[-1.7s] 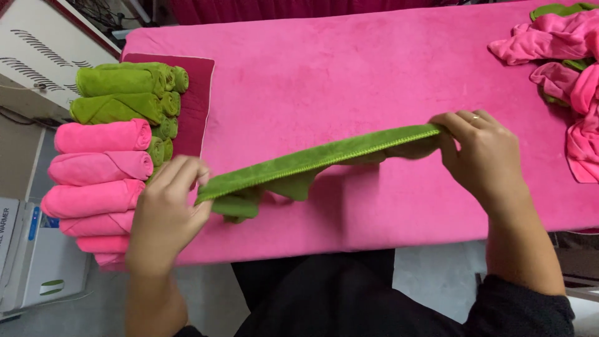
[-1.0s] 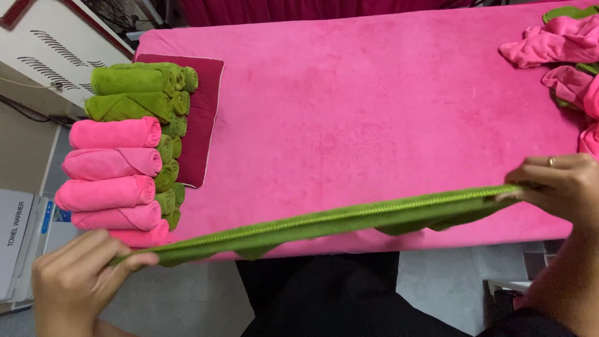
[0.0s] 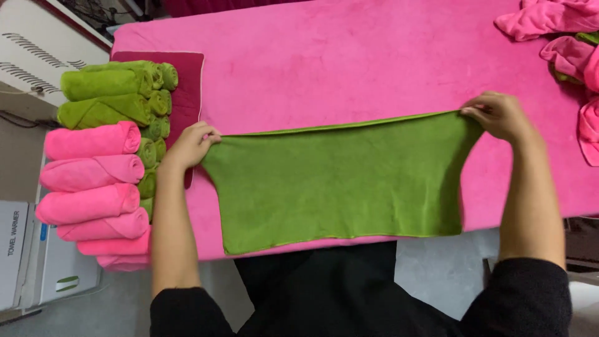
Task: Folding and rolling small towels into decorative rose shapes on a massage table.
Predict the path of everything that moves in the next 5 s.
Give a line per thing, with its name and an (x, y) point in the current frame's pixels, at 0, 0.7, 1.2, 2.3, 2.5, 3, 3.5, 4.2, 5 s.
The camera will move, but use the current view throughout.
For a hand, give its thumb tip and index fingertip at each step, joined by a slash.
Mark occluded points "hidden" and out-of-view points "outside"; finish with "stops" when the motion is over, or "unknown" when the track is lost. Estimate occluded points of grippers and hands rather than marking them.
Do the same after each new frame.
green towel: (342, 183) (337, 168) (335, 163) (343, 163) (348, 160) (347, 164) (348, 161) stops
left hand: (213, 137)/(221, 139) (225, 118)/(228, 121) (215, 163)/(211, 154) (219, 190)/(233, 186) (235, 169)/(237, 167) (231, 134)/(230, 135) (231, 130)/(230, 129) (231, 121)/(229, 121) (337, 219)/(337, 213)
right hand: (464, 110)/(462, 107) (432, 99)/(432, 96) (357, 145)/(355, 143) (243, 194)/(244, 194) (277, 155)/(274, 155) (323, 120)/(322, 121) (317, 115)/(319, 115) (326, 105)/(329, 104) (459, 189)/(457, 184)

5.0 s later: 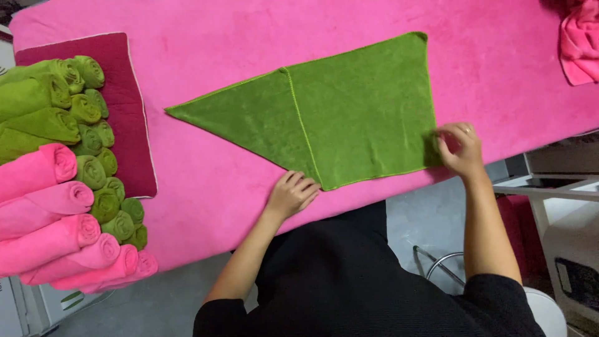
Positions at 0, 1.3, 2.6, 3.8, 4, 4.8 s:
green towel: (323, 122) (323, 112) (321, 91) (309, 92) (310, 98) (323, 151)
left hand: (319, 191)/(318, 185) (301, 145)/(303, 145) (282, 72)/(290, 56) (248, 141)/(252, 134) (242, 145)/(242, 140) (234, 148)/(237, 155)
right hand: (441, 136)/(438, 131) (450, 97)/(444, 99) (423, 26)/(418, 30) (439, 88)/(437, 87) (447, 92)/(445, 89) (440, 85)/(441, 88)

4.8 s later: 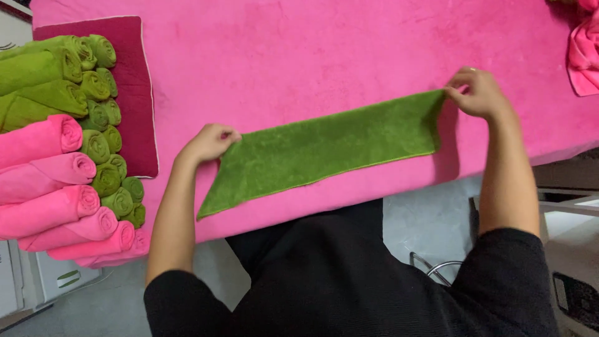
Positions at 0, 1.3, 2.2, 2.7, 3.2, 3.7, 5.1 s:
green towel: (326, 148) (325, 128) (320, 128) (325, 128) (325, 133) (330, 134) (319, 135)
left hand: (239, 137)/(241, 144) (228, 146)/(216, 155) (194, 192)/(185, 194) (196, 173)/(187, 160) (359, 90)/(364, 80) (421, 72)/(424, 74) (360, 88)/(356, 87)
right hand: (446, 89)/(447, 93) (419, 60)/(428, 60) (424, 80)/(431, 63) (445, 98)/(448, 84) (436, 123)/(438, 123) (427, 133)/(434, 132) (374, 149)/(377, 147)

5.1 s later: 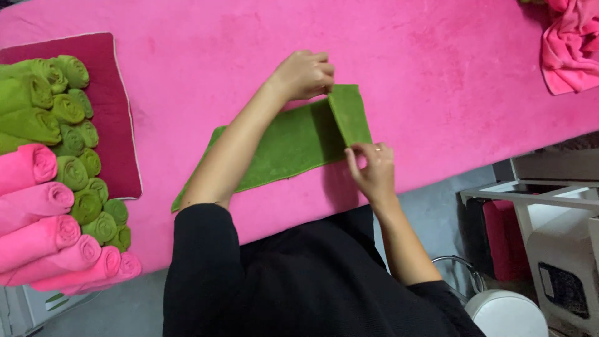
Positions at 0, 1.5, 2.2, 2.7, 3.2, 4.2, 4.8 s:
green towel: (295, 139) (287, 152) (291, 151) (284, 148) (291, 145) (308, 141) (306, 143)
left hand: (332, 90)/(328, 90) (338, 127)/(354, 107) (334, 96)/(339, 102) (315, 107)/(318, 105) (317, 108)/(335, 113) (331, 109)/(332, 106) (322, 104)/(332, 106)
right hand: (348, 151)/(351, 149) (319, 173)/(335, 143) (351, 157)/(354, 147) (331, 163)/(331, 153) (335, 154)/(344, 155) (352, 151)/(350, 146) (344, 154)/(354, 156)

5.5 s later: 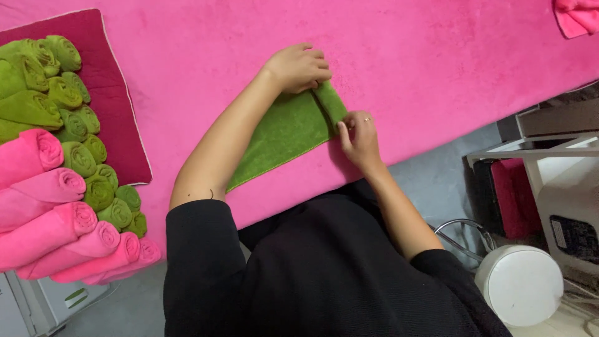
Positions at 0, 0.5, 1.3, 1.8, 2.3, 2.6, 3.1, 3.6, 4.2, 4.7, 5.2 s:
green towel: (301, 120) (298, 121) (288, 128) (300, 107) (296, 114) (293, 119) (283, 128) (278, 136) (276, 124) (266, 126) (264, 131)
left hand: (316, 86)/(321, 80) (298, 90)/(318, 85) (288, 102)/(302, 93) (293, 77)/(308, 62) (280, 86)/(293, 81) (278, 116)/(306, 82) (267, 106)/(287, 95) (269, 141)/(294, 104) (272, 145)/(278, 108) (279, 145)/(249, 114) (265, 148)/(248, 150)
right hand: (341, 122)/(345, 123) (324, 132)/(341, 126) (308, 137)/(318, 120) (324, 113)/(334, 98) (321, 118)/(325, 99) (306, 129)/(320, 117) (290, 145)/(303, 127) (283, 152)/(289, 139) (284, 155)/(290, 125) (285, 144)/(280, 141) (277, 150)/(270, 151)

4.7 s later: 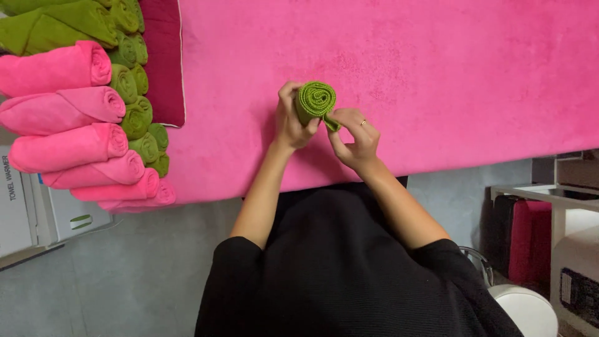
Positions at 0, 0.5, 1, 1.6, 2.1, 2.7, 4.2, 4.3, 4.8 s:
green towel: (315, 101) (313, 105) (308, 102) (305, 103) (307, 104) (304, 106) (297, 101) (298, 100) (293, 100)
left hand: (323, 123)/(300, 85) (307, 123)/(291, 120) (306, 121)/(300, 116) (297, 117)/(295, 115) (303, 123)/(293, 121) (306, 124)/(299, 123) (299, 119)/(292, 118) (300, 118)/(293, 118) (293, 111)/(288, 108)
right hand: (330, 124)/(328, 119) (321, 128)/(316, 126) (314, 131)/(311, 131) (312, 129)/(305, 129) (309, 115)/(306, 115) (307, 126)/(306, 120) (299, 123)/(299, 116) (298, 125)/(300, 116) (298, 122)/(296, 109)

